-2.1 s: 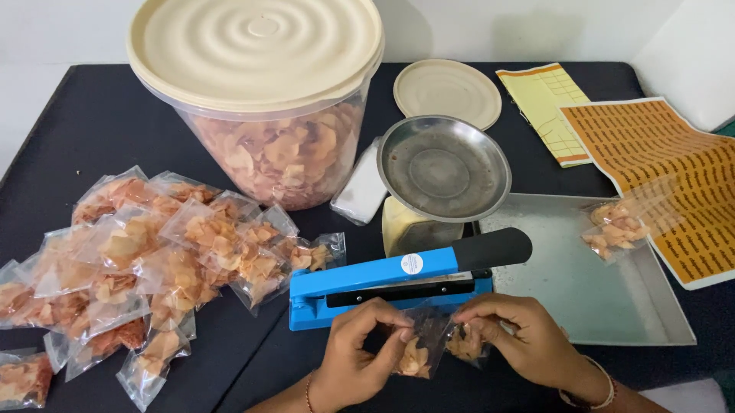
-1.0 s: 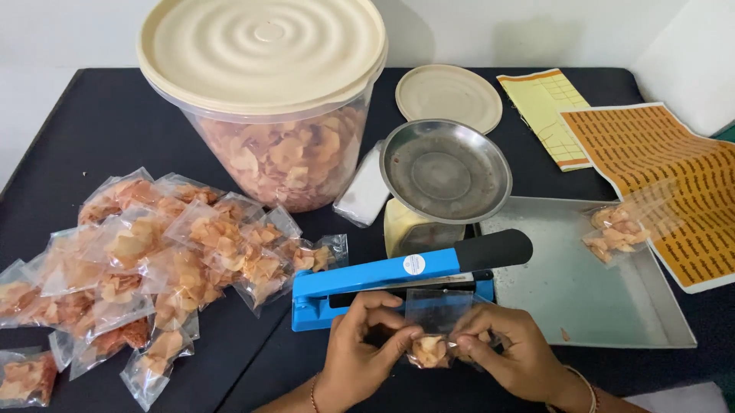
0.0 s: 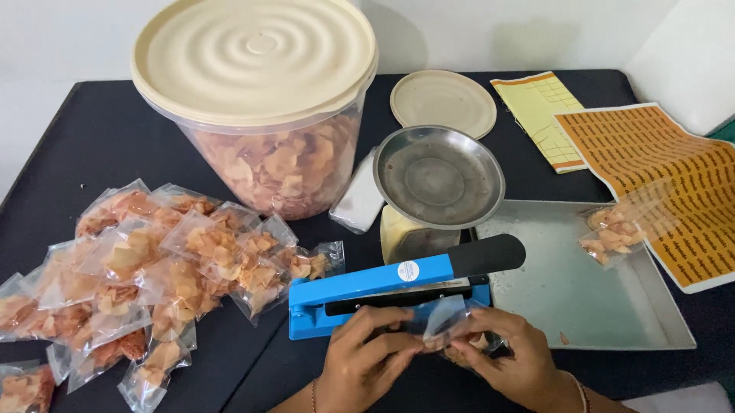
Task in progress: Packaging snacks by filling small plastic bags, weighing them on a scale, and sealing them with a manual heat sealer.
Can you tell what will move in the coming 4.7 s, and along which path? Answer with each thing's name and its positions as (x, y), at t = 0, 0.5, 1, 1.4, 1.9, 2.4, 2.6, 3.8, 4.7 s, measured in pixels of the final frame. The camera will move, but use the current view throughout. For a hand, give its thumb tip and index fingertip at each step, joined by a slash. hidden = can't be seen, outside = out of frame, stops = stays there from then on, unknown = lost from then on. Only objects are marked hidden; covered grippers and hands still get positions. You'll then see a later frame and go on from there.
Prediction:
small clear bag of chips: (439, 327) (423, 345) (429, 323) stops
left hand: (418, 342)/(419, 337) (414, 334)/(406, 326) (433, 359)/(433, 332) (435, 362)/(444, 351) (433, 353)/(447, 335) (430, 350)/(439, 334) stops
right hand: (459, 346)/(472, 308) (447, 345)/(443, 321) (457, 320)/(458, 319) (449, 321)/(441, 307) (449, 339)/(435, 305) (461, 333)/(446, 300) (491, 314)/(486, 302) (495, 299)/(484, 276) (507, 297)/(491, 282)

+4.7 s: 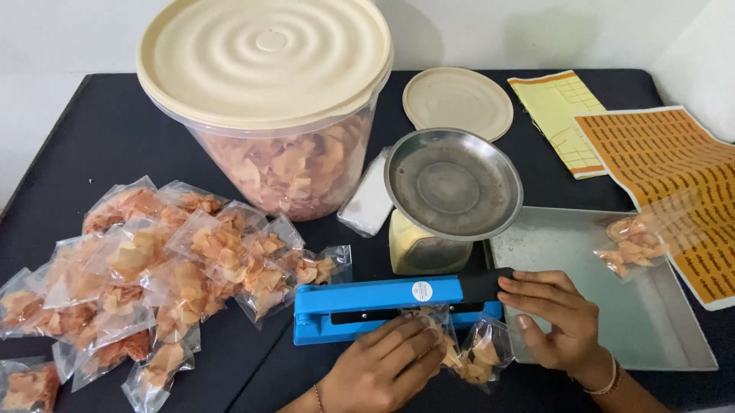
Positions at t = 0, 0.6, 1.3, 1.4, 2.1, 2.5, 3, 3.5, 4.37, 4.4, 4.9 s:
left hand: (439, 368)/(447, 349) (440, 369)/(442, 349) (444, 383)/(450, 361) (445, 383)/(454, 362) (447, 393)/(457, 373) (447, 396)/(458, 376) (441, 380)/(451, 367) (441, 384)/(452, 367) (432, 372)/(448, 354) stops
right hand: (518, 312)/(502, 296) (520, 306)/(503, 297) (519, 305)/(502, 299) (518, 305)/(502, 299) (517, 303)/(502, 297) (516, 302)/(501, 299) (517, 304)/(501, 297) (519, 307)/(505, 293) (459, 340)/(458, 315) (458, 341)/(456, 315) (455, 340)/(447, 310)

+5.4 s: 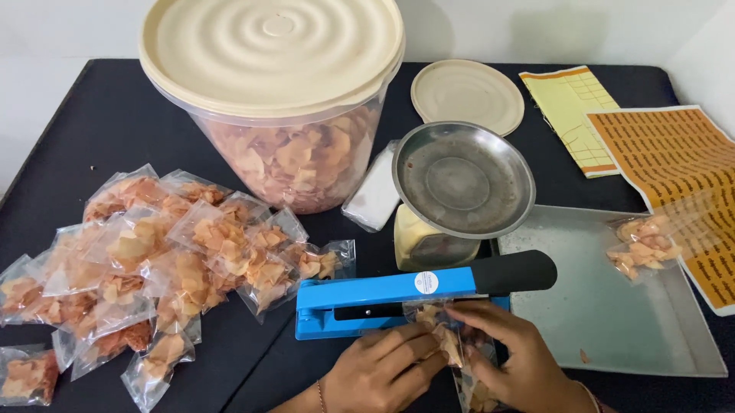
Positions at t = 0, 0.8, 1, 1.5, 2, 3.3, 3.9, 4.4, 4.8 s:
small clear bag of chips: (436, 328) (437, 327) (436, 329) (432, 329) (433, 330) (466, 382) (466, 372) (462, 364) (465, 389)
left hand: (441, 376)/(450, 355) (443, 376)/(449, 359) (442, 376)/(447, 359) (444, 370)/(447, 363) (439, 371)/(438, 364) (442, 367)/(440, 362) (440, 357)/(438, 356) (429, 348)/(430, 342) (428, 353)/(434, 355)
right hand: (465, 344)/(447, 306) (464, 349)/(449, 305) (462, 349)/(449, 304) (457, 358)/(445, 316) (449, 376)/(431, 344) (445, 370)/(446, 361) (460, 358)/(453, 332) (469, 345)/(465, 348) (474, 359)/(469, 357)

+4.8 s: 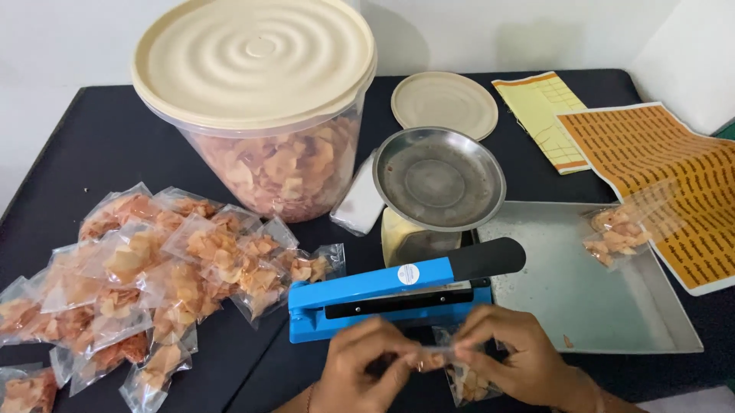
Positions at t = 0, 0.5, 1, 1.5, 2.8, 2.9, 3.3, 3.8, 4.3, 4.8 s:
small clear bag of chips: (432, 358) (471, 363) (471, 373) stops
small clear bag of chips: (617, 234) (617, 234) (617, 234) (623, 231) (438, 357) (433, 356) (421, 360) (424, 344) (428, 331) (426, 332)
left hand: (414, 345)/(420, 348) (425, 372)/(430, 377) (426, 376)/(408, 388) (429, 368)/(435, 362) (432, 352)/(431, 329) (426, 341)/(428, 334) (422, 339)/(421, 335) (416, 327)/(424, 324) (414, 319)/(426, 328) (425, 341)/(421, 320)
right hand: (458, 350)/(454, 348) (477, 333)/(470, 334) (610, 253)/(612, 267) (665, 239)/(649, 233) (474, 378)/(442, 350) (471, 370)/(439, 338) (467, 366)/(439, 337) (464, 353)/(438, 331) (468, 346)/(443, 322) (474, 355)/(444, 321)

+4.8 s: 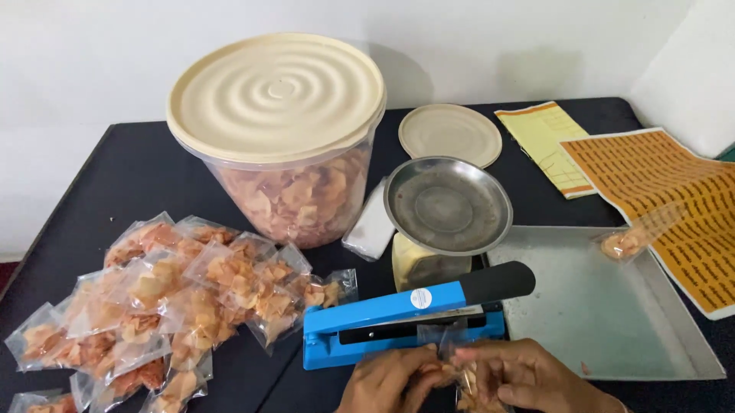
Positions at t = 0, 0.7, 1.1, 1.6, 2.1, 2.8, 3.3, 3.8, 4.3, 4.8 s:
small clear bag of chips: (441, 360) (453, 361) (451, 368) (437, 378) (435, 395) (438, 384) (437, 380) (435, 348) stops
left hand: (440, 370)/(435, 349) (447, 379)/(443, 364) (435, 372)/(427, 358) (430, 364)/(418, 342) (431, 367)/(425, 344) (429, 361)/(420, 342) (427, 357)/(406, 355) (444, 394)/(444, 392) (451, 392)/(450, 369) (458, 404)/(450, 376)
right hand: (491, 385)/(458, 350) (473, 377)/(466, 332) (460, 379)/(461, 352) (464, 357)/(463, 340) (471, 359)/(457, 343) (480, 361)/(469, 331) (467, 397)/(450, 359) (466, 367)/(447, 330) (459, 367)/(441, 323) (508, 346)/(502, 335)

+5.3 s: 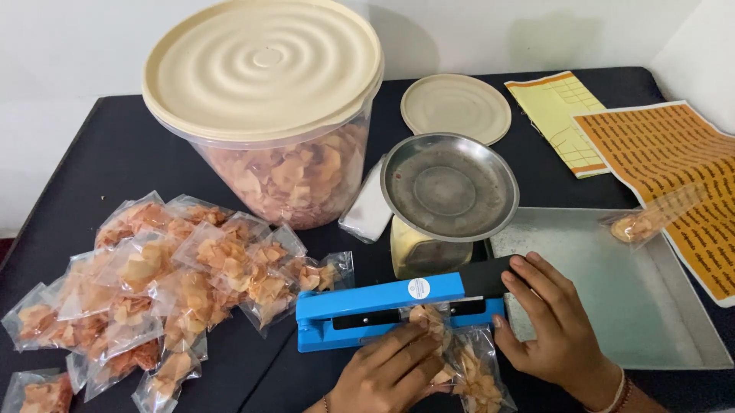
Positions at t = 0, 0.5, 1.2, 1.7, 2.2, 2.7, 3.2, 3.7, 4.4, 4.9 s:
small clear bag of chips: (431, 332) (431, 334) (431, 336) (427, 332) (427, 330) (428, 341) (422, 347) (422, 347) (422, 347) (424, 331)
left hand: (449, 384)/(442, 360) (444, 377)/(441, 362) (451, 384)/(442, 369) (444, 396)/(455, 371) (439, 402)/(454, 364) (429, 397)/(441, 351) (423, 372)/(412, 296) (420, 366)/(411, 296) (423, 373)/(416, 301) (434, 396)/(452, 372)
right hand: (496, 315)/(505, 275) (507, 311)/(501, 284) (507, 306)/(498, 286) (488, 323)/(491, 277) (491, 317)/(490, 278) (498, 307)/(490, 278) (505, 306)/(487, 279) (484, 306)/(505, 318) (486, 288)/(526, 290) (460, 304)/(505, 304)

